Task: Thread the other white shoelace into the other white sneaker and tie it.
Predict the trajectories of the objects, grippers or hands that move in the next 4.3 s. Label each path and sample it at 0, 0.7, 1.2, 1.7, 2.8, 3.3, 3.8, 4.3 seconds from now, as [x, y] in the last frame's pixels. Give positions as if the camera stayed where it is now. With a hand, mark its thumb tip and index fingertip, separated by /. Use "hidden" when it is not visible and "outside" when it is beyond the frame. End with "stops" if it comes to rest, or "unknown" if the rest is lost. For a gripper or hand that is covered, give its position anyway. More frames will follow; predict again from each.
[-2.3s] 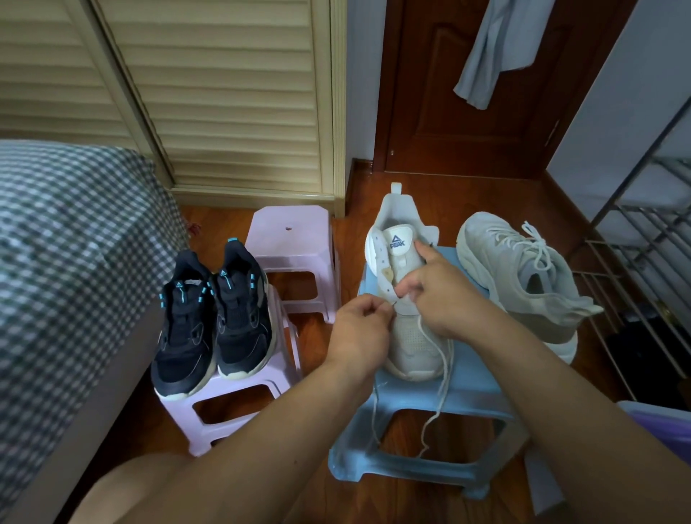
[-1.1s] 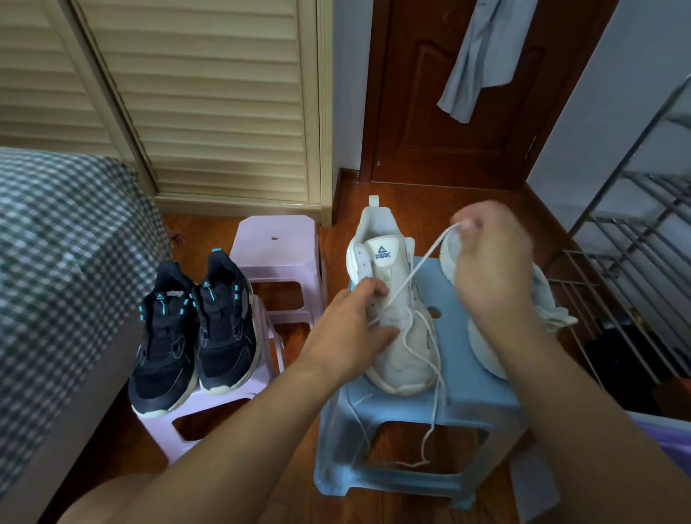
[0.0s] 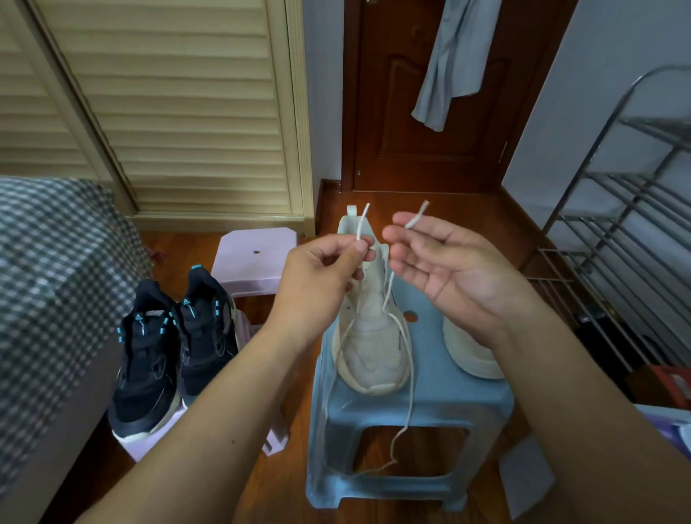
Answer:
white shoelace: [387, 303] [376, 296] [384, 294] [384, 292] [386, 216] [363, 196] [377, 181] [388, 126]
left hand: [357, 246]/[370, 250] [362, 216]/[367, 212] [373, 322]/[370, 260] [378, 314]/[377, 276] [383, 334]/[381, 281] [384, 337]/[379, 280] [380, 338]/[377, 281] [382, 337]/[371, 263]
right hand: [411, 238]/[394, 225] [363, 227]/[351, 224] [392, 205]/[383, 210] [373, 205]/[367, 199] [380, 24]/[369, 15] outside outside outside

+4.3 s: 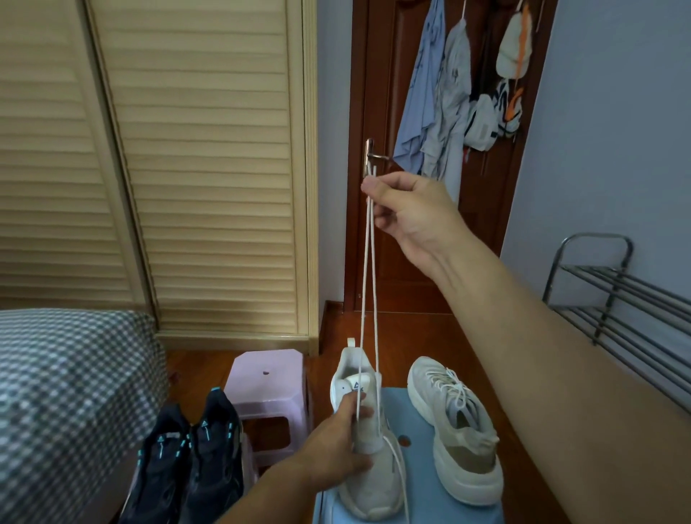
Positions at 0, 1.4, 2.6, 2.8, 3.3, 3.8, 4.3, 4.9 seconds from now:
white shoelace: [369, 313] [374, 456] [367, 397] [358, 387] [380, 440] [371, 457] [381, 460] [389, 451]
left hand: [376, 459]/[367, 390] [368, 480]/[373, 481] [349, 441]/[346, 431] [347, 441]/[343, 434] [377, 415]/[358, 415] [376, 411]/[363, 417] [368, 405]/[367, 418] [374, 406]/[372, 417]
right hand: [364, 187]/[363, 190] [392, 461]/[394, 468] [368, 292]/[363, 303] [352, 292]/[357, 295] [371, 438]/[381, 436] [389, 462]/[367, 459] [371, 479]/[376, 497] [382, 452]/[378, 468]

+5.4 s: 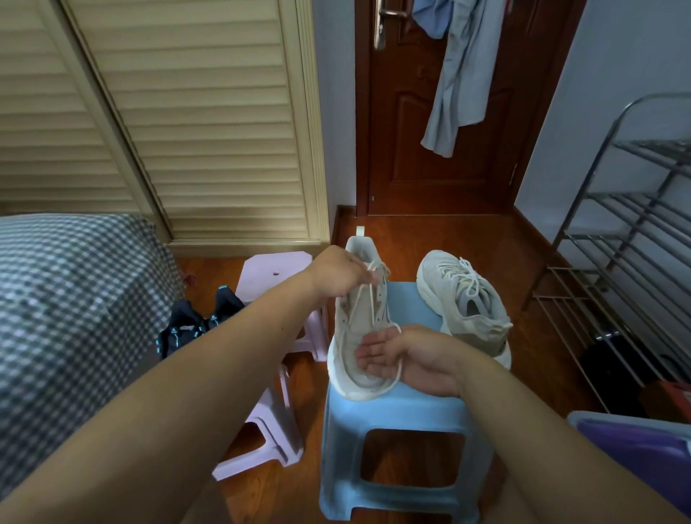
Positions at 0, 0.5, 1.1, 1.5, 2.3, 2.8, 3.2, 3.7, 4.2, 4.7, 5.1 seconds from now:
white shoelace: [378, 322] [362, 242] [383, 232] [368, 311] [300, 333] [286, 418] [351, 417] [360, 417] [383, 343] [341, 309] [361, 334]
left hand: [375, 278]/[368, 288] [358, 176]/[356, 189] [367, 198]/[370, 217] [256, 284]/[262, 274] [236, 279]/[234, 274] [240, 297]/[247, 303] [329, 315]/[332, 324] [332, 313]/[333, 325] [351, 330]/[335, 332] [315, 330]/[324, 275] [367, 391]/[378, 346]
right hand: [378, 364]/[357, 348] [372, 310]/[362, 350] [370, 245]/[361, 260] [421, 178]/[400, 188] [336, 359]/[338, 379] [323, 432]/[334, 440] [356, 307]/[343, 301] [343, 315]/[339, 313] [387, 286]/[381, 288] [376, 294]/[371, 299] [383, 285]/[377, 285]

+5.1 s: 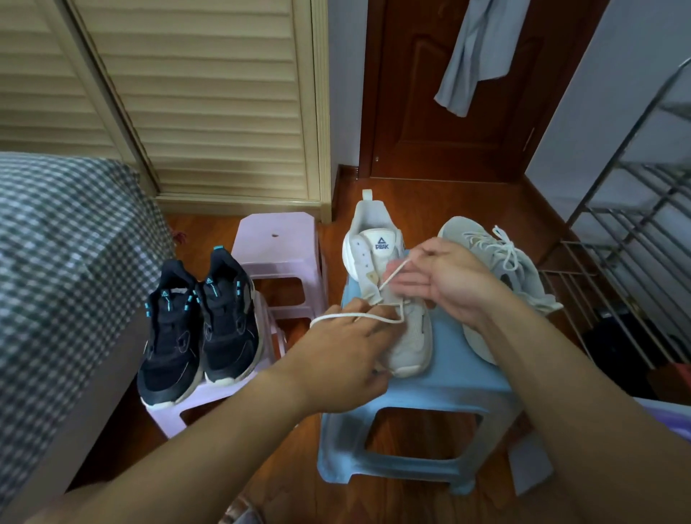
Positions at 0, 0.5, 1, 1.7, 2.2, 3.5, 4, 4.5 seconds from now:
white sneaker with blue tongue logo: [387, 292] [382, 291] [385, 288] [383, 307] stops
white shoelace: [383, 308] [342, 299] [430, 261] [375, 322] [411, 314] [416, 337] [332, 269] [335, 291]
left hand: [390, 372]/[401, 322] [383, 349]/[380, 323] [411, 370]/[390, 316] [399, 410]/[390, 354] [367, 326]/[376, 311] [404, 287]/[408, 289] [136, 221]/[131, 218] [165, 225]/[158, 224]
right hand: [411, 253]/[402, 253] [371, 292]/[378, 282] [547, 216]/[545, 205] [394, 304]/[396, 303] [442, 396]/[412, 389] [411, 287]/[409, 289] [439, 287]/[405, 281] [430, 293]/[399, 281]

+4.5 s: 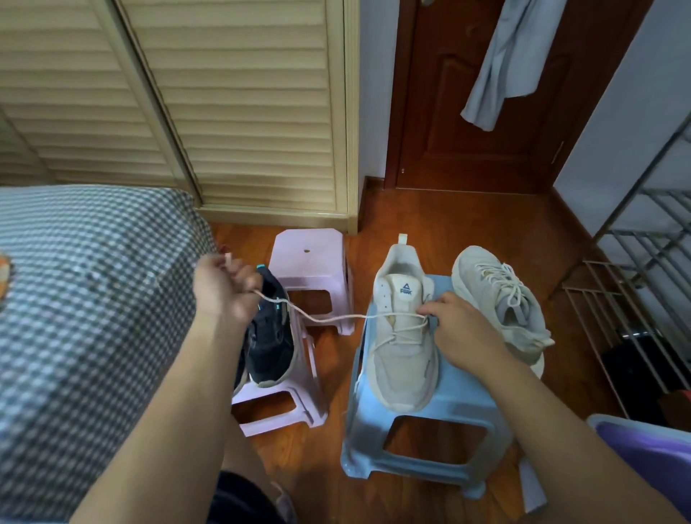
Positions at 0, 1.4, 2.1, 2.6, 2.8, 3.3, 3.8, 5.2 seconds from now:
white shoelace: [362, 317] [386, 331] [400, 312] [442, 279] [427, 316] [379, 308] [396, 330] [403, 325]
left hand: [231, 262]/[228, 264] [370, 304]/[372, 309] [373, 310]/[385, 307] [376, 316]/[389, 307] [385, 293]/[400, 276] [234, 235]/[238, 239] [390, 305]/[395, 305] [395, 292]/[393, 303]
right hand: [442, 322]/[416, 309] [383, 308]/[382, 303] [446, 281]/[438, 285] [589, 196]/[607, 184] [440, 252]/[430, 247] [418, 293]/[408, 287] [407, 306]/[408, 301] [427, 297]/[426, 304]

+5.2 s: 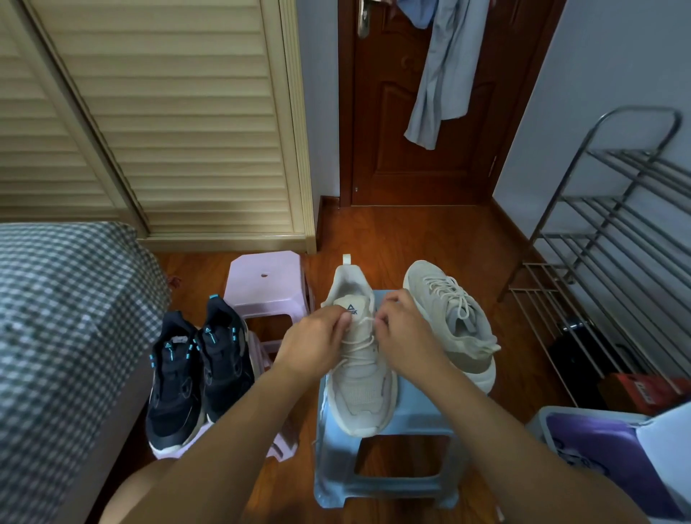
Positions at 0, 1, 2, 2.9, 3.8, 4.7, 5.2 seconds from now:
white shoelace: [358, 344] [388, 349] [371, 336] [349, 327] [359, 338] [366, 338] [358, 311]
left hand: [347, 312]/[347, 323] [364, 320]/[369, 310] [367, 309]/[372, 309] [327, 245]/[333, 244] [360, 359]/[333, 295] [354, 327]/[348, 311] [334, 322]/[353, 316]
right hand: [379, 314]/[379, 320] [409, 324]/[402, 326] [377, 317]/[361, 297] [340, 257]/[326, 274] [361, 308]/[367, 314] [382, 299]/[375, 306] [371, 197]/[364, 198]

